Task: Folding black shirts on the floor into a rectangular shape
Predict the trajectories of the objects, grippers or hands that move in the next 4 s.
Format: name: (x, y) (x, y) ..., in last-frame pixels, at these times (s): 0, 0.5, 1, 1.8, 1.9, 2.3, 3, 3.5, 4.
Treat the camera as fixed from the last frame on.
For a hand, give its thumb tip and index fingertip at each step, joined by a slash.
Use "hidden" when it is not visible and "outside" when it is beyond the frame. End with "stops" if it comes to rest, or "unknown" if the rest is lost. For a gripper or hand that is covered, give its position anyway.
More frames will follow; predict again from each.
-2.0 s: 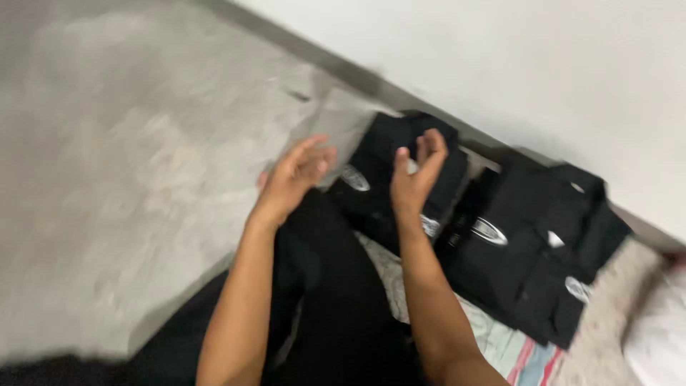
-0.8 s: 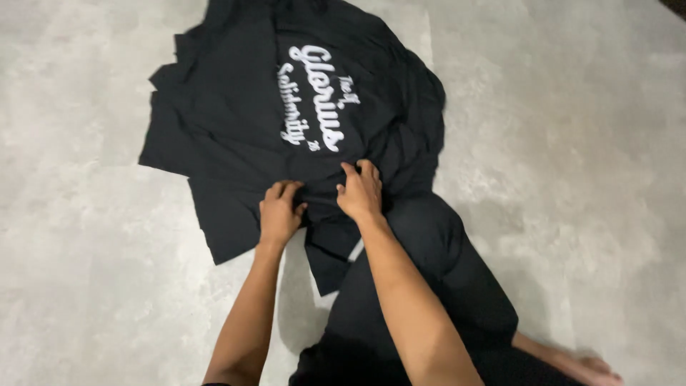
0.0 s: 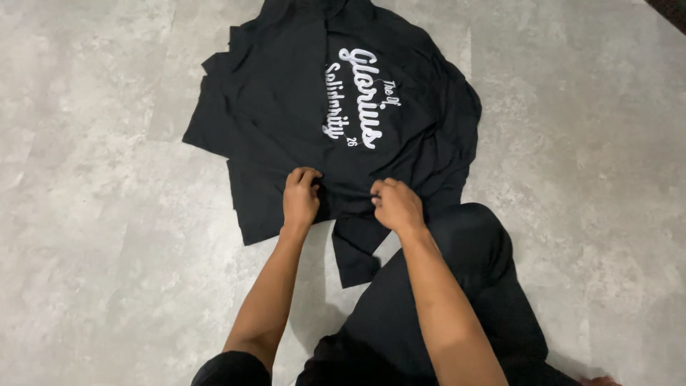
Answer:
black long-sleeved shirt with white lettering: (332, 107) (325, 114) (327, 109) (322, 114) (321, 116) (326, 126) (324, 119) (334, 113) (346, 76)
left hand: (314, 187)/(318, 178) (307, 185)/(303, 179) (283, 185)/(281, 181) (260, 193)/(266, 188) (257, 193)/(261, 187) (275, 192)/(272, 182) (231, 195)/(236, 185) (233, 149)/(247, 137) (281, 77)/(288, 76)
right hand: (374, 202)/(374, 196) (389, 183)/(388, 180) (389, 167)/(390, 165) (396, 148)/(407, 148) (401, 145)/(409, 150) (388, 161)/(399, 163) (412, 138)/(411, 134) (420, 213)/(425, 210) (415, 227)/(417, 228)

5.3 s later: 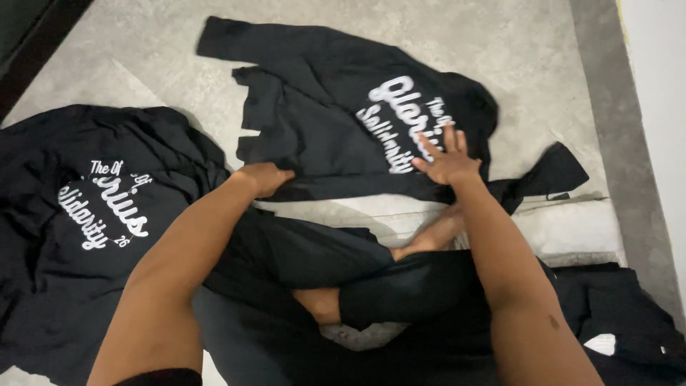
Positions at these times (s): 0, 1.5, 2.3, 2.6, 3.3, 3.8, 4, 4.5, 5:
black long-sleeved shirt with white lettering: (354, 129) (377, 113) (380, 106) (381, 105) (377, 97) (364, 101) (363, 113) (365, 107) (365, 107)
left hand: (275, 186)/(292, 176) (293, 220)/(288, 199) (259, 162)/(259, 145) (252, 148)/(250, 142) (241, 144)/(242, 143) (234, 152)/(231, 152) (236, 165)/(236, 165) (236, 151)/(223, 139) (241, 157)/(239, 149)
right hand: (415, 159)/(421, 136) (447, 182)/(490, 135) (473, 180)/(512, 130) (522, 145)/(534, 114) (498, 144)/(500, 121) (489, 145)/(470, 141) (489, 158)/(476, 146) (502, 100)/(505, 101) (474, 151)/(489, 142)

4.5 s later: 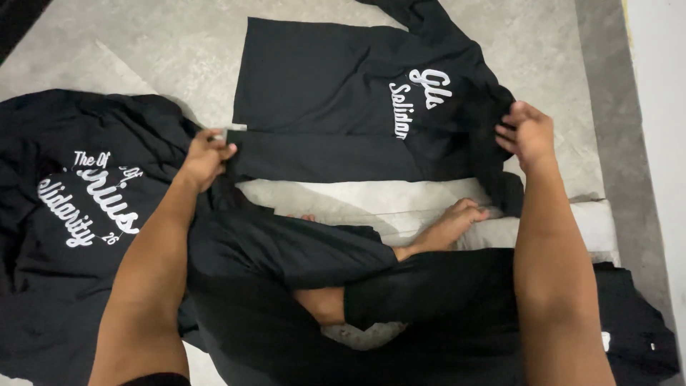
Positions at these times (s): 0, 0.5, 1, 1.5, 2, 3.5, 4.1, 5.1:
left hand: (236, 147)/(221, 133) (241, 153)/(239, 144) (247, 146)/(244, 138) (233, 138)/(230, 128) (240, 165)/(222, 146) (246, 180)/(231, 154) (242, 143)/(231, 131) (309, 176)/(302, 147)
right hand: (514, 104)/(515, 105) (482, 154)/(496, 145) (483, 143)/(488, 142) (486, 119)/(491, 116) (473, 154)/(500, 127) (487, 163)/(496, 159) (475, 136)/(495, 134) (511, 166)/(509, 153)

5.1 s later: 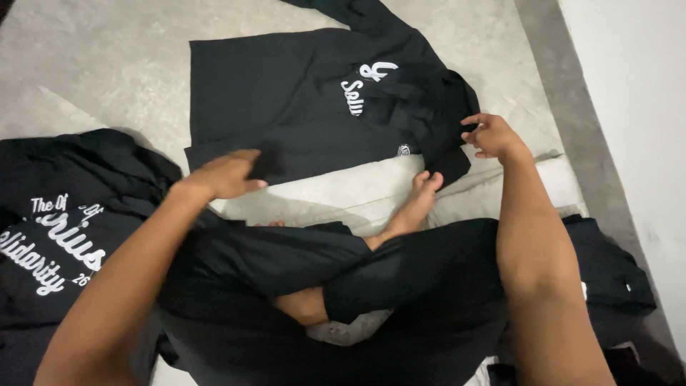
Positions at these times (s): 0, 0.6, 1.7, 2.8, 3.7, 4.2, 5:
black long-sleeved shirt with white lettering: (327, 105) (336, 105) (341, 102) (340, 103) (344, 98) (342, 98) (330, 102)
left hand: (265, 182)/(256, 154) (412, 195)/(404, 155) (330, 155)/(301, 130) (296, 153)/(263, 135) (431, 134)/(413, 130) (375, 129)/(361, 121) (246, 170)/(242, 137)
right hand: (465, 138)/(462, 125) (468, 140)/(470, 136) (467, 140)/(468, 143) (467, 141)/(470, 144) (458, 133)/(443, 125) (443, 128)/(437, 118) (437, 134)/(436, 127)

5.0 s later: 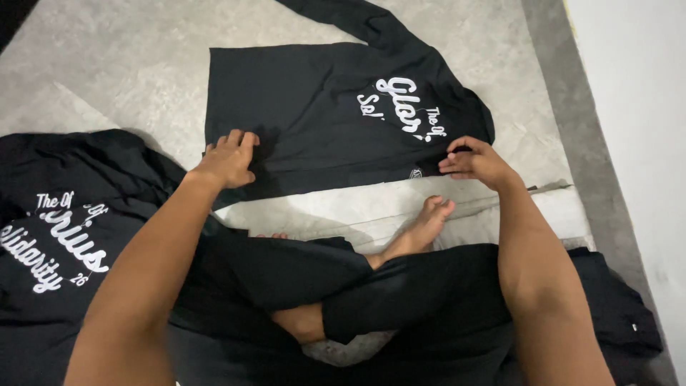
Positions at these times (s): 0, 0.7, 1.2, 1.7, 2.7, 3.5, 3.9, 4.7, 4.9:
black long-sleeved shirt with white lettering: (343, 118) (341, 118) (343, 117) (345, 118) (345, 116) (344, 118) (347, 117) (348, 151) (349, 152)
left hand: (255, 179)/(253, 146) (252, 188)/(241, 163) (242, 172)/(224, 150) (243, 175)/(214, 150) (281, 185)/(266, 174) (280, 167)/(263, 171) (268, 167)/(252, 137) (260, 202)/(230, 182) (258, 194)/(234, 181)
right hand: (447, 156)/(447, 149) (446, 160)/(447, 160) (449, 165)/(457, 154) (453, 156)/(458, 153) (368, 181)/(370, 146) (416, 162)/(435, 133) (400, 160)/(408, 130) (414, 174)/(416, 162) (420, 166)/(421, 163)

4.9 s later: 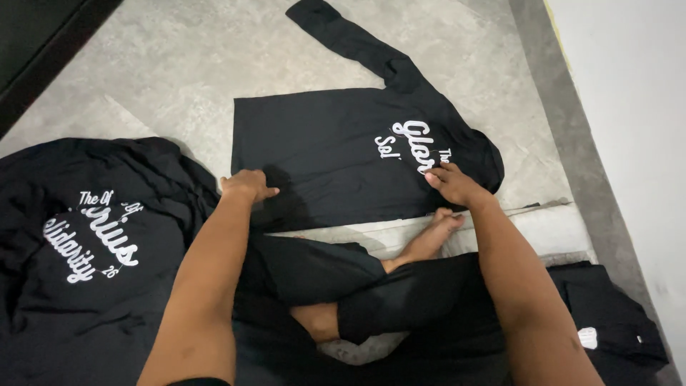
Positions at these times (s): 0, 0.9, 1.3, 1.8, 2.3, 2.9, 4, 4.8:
black long-sleeved shirt with white lettering: (362, 159) (358, 159) (357, 155) (357, 158) (355, 157) (354, 151) (354, 177) (357, 178)
left hand: (278, 193)/(256, 181) (274, 162)/(263, 142) (272, 162)/(259, 133) (271, 152)/(252, 133) (249, 106)/(238, 92) (237, 101)/(237, 97) (247, 169)/(240, 164) (227, 163)/(217, 149)
right hand: (427, 173)/(428, 172) (445, 155)/(445, 140) (447, 143)/(458, 131) (448, 142)/(462, 128) (446, 97)/(448, 89) (442, 84)/(442, 83) (439, 141)/(449, 139) (447, 145)/(445, 133)

